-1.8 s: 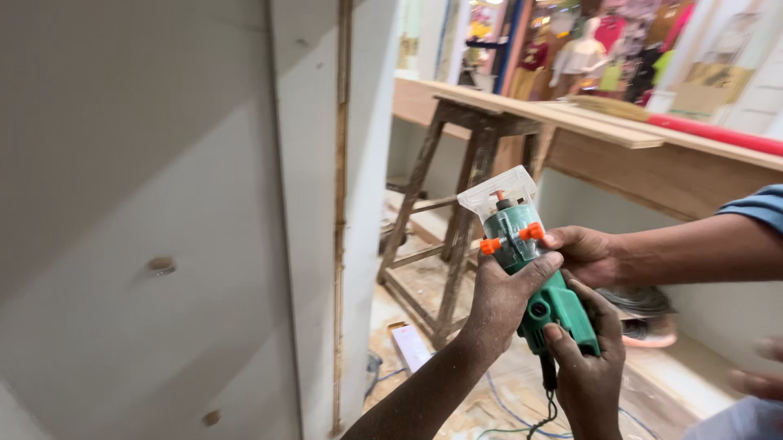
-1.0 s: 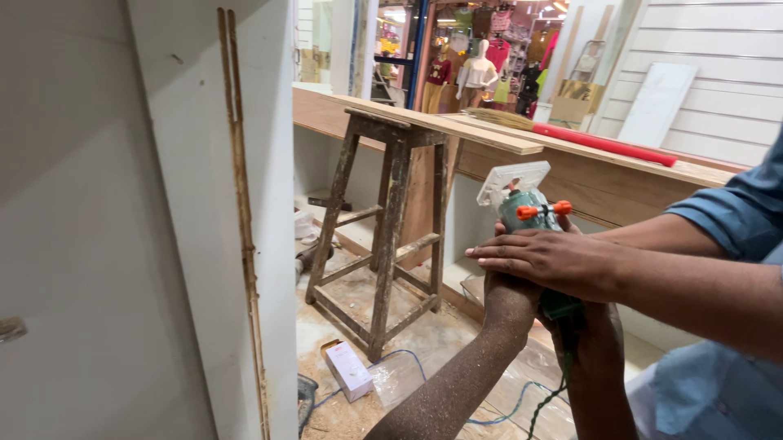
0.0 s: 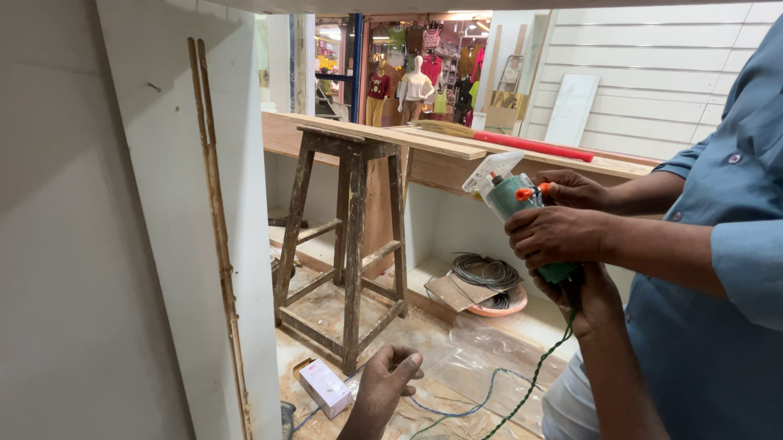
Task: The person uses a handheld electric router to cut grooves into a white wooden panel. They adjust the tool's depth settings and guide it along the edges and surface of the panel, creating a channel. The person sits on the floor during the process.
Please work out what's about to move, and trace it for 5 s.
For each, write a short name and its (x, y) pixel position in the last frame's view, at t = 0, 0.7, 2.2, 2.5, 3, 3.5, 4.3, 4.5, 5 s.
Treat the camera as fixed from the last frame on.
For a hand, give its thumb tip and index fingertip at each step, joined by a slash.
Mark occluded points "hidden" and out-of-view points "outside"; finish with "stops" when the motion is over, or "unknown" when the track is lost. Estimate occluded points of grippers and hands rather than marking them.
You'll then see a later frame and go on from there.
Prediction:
green handheld electric router: (526, 214) (517, 218) (525, 232) (519, 240) (528, 230) (529, 237) (522, 235) (523, 244) (451, 272)
left hand: (416, 356)/(417, 357) (445, 327)/(445, 327) (454, 325)/(455, 328) (463, 322)/(463, 324) (496, 303)/(493, 301) (498, 303)/(496, 301) (503, 298)/(495, 291) (502, 286)/(488, 274) (455, 275)/(436, 256)
right hand: (583, 239)/(552, 237) (576, 235)/(537, 236) (571, 227)/(544, 208) (580, 234)/(557, 218) (572, 229)/(547, 196) (544, 228)/(526, 221) (547, 233)/(525, 236) (543, 245)/(528, 240) (501, 301)/(508, 274)

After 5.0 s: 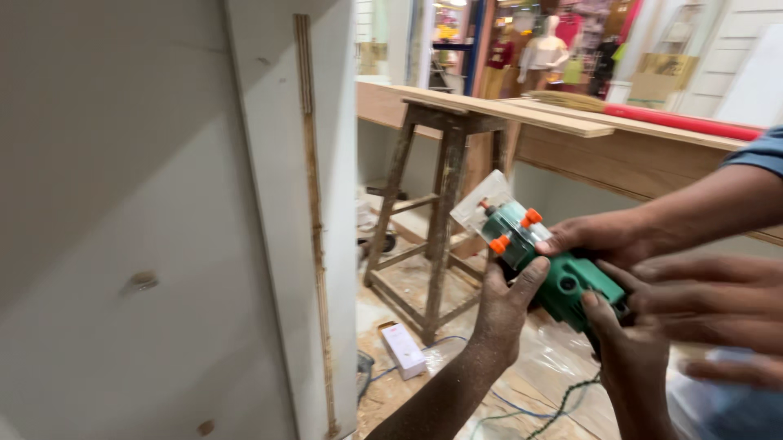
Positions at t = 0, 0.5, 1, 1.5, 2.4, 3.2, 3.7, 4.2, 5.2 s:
green handheld electric router: (536, 259) (445, 259) (375, 150) (347, 65) (324, 38) (317, 30) (326, 17) (322, 15) (327, 21)
left hand: (539, 260)/(522, 239) (448, 251)/(448, 232) (371, 138)/(373, 124) (325, 26)/(341, 39) outside/(314, 9) outside/(308, 8) outside outside outside
right hand: (590, 301)/(605, 275) (455, 331)/(490, 267) (389, 206)/(403, 146) (345, 78)/(364, 35) (315, 38)/(352, 3) (300, 30)/(329, 6) (324, 7)/outside (321, 8)/outside (333, 16)/(358, 6)

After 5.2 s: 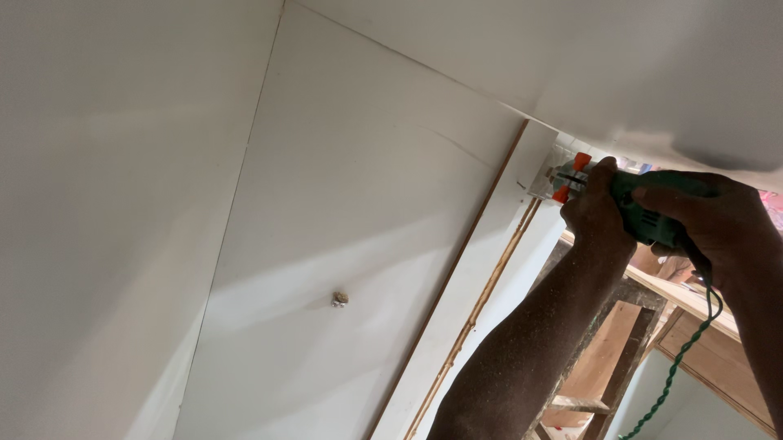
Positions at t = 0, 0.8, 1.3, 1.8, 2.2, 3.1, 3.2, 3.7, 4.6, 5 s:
green handheld electric router: (619, 194) (616, 199) (613, 216) (618, 224) (614, 226) (612, 231) (611, 232) (599, 237) (596, 245) (589, 247)
left hand: (610, 166)/(610, 173) (607, 171)/(605, 178) (597, 186)/(606, 195) (600, 194)/(609, 203) (598, 196)/(609, 208) (594, 202)/(601, 212) (594, 203)/(602, 214) (582, 211)/(594, 224) (579, 217)/(590, 226) (574, 220)/(583, 228)
right hand: (640, 197)/(652, 194) (639, 205)/(649, 199) (637, 219)/(642, 211) (637, 229)/(643, 218) (635, 234)/(642, 220) (629, 238)/(631, 226) (627, 239)/(631, 226) (615, 245)/(626, 231) (609, 254)/(625, 236) (603, 258)/(617, 240)

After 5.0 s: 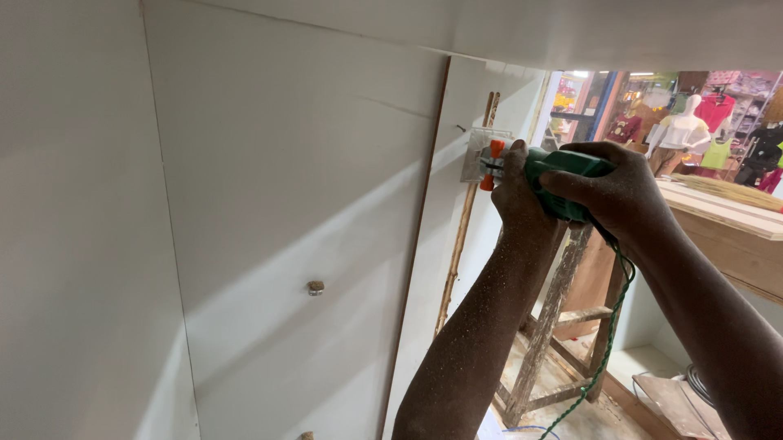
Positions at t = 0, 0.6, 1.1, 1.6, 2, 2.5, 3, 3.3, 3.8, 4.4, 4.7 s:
green handheld electric router: (536, 172) (530, 181) (527, 186) (525, 188) (523, 192) (520, 194) (522, 198) (519, 205) (518, 209) (514, 215) (509, 218)
left hand: (515, 148)/(528, 153) (509, 158)/(524, 163) (507, 163)/(522, 168) (504, 166)/(519, 171) (500, 172)/(518, 175) (501, 176)/(519, 176) (501, 178)/(522, 183) (497, 183)/(520, 188) (494, 188)/(518, 193) (491, 198)/(515, 203) (488, 202)/(510, 207)
right hand: (548, 182)/(561, 157) (541, 191)/(558, 165) (539, 197)/(552, 172) (537, 200)/(552, 174) (534, 204)/(548, 180) (531, 209)/(544, 183) (532, 212)/(545, 185) (529, 219)/(543, 188) (526, 227)/(540, 195) (522, 233)/(537, 202) (519, 237)/(533, 206)

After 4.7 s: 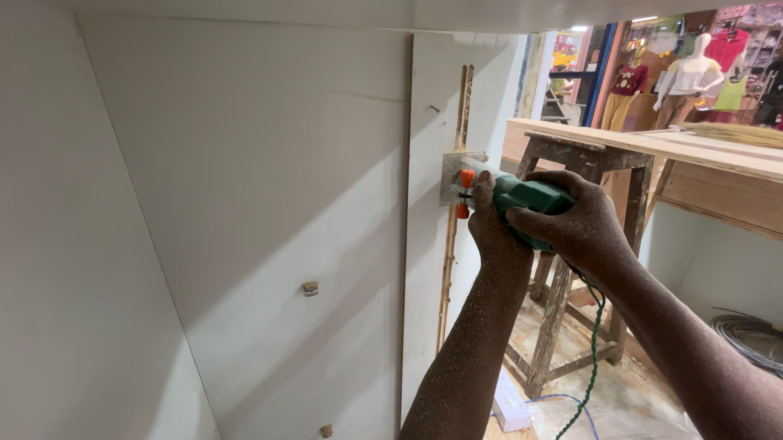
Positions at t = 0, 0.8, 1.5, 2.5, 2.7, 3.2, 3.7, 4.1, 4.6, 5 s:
green handheld electric router: (503, 197) (488, 209) (477, 219) (471, 227) (475, 233) (481, 236) (482, 234) (481, 240) (480, 244) (484, 264)
left hand: (478, 181)/(505, 183) (462, 193)/(486, 196) (455, 204)/(474, 205) (451, 218)/(473, 218) (450, 222)/(474, 222) (455, 226)/(477, 224) (459, 225)/(482, 225) (459, 231)/(481, 230) (458, 236)/(481, 235) (462, 255)/(486, 253)
right hand: (514, 218)/(529, 181) (493, 229)/(509, 191) (478, 240)/(493, 204) (477, 251)/(490, 216) (478, 256)/(491, 220) (483, 262)/(498, 225) (485, 264)/(502, 228) (486, 270)/(504, 235) (484, 276)/(502, 239) (489, 306)/(510, 264)

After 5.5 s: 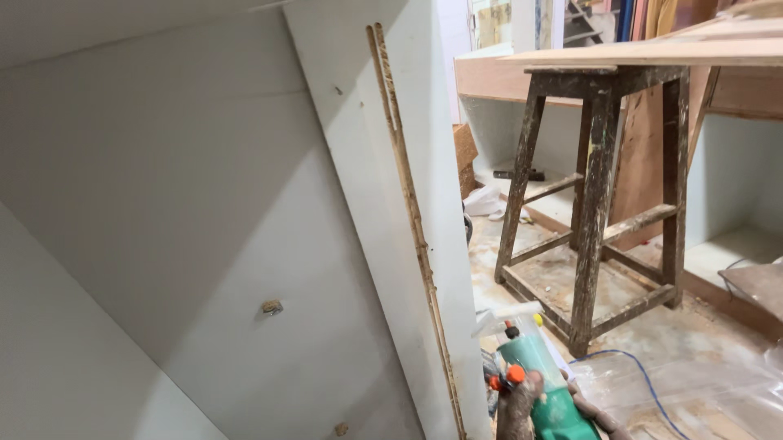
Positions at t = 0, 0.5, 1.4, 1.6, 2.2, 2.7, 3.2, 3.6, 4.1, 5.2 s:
green handheld electric router: (538, 385) (561, 415) outside outside outside (583, 420) (579, 410) outside outside outside
left hand: (536, 374)/(551, 370) (579, 418)/(535, 372) outside/(573, 414) outside/(582, 419) (580, 424)/(565, 415) (573, 409)/(562, 412) (564, 407)/(555, 411) (578, 431)/(579, 429) (576, 422)/outside outside
right hand: (554, 425)/(564, 377) outside/(592, 426) outside/(609, 435) outside/(596, 438) outside/(582, 430) outside/(563, 407) (561, 423)/(569, 388) outside/(605, 423) outside/(609, 422) outside/(612, 435)

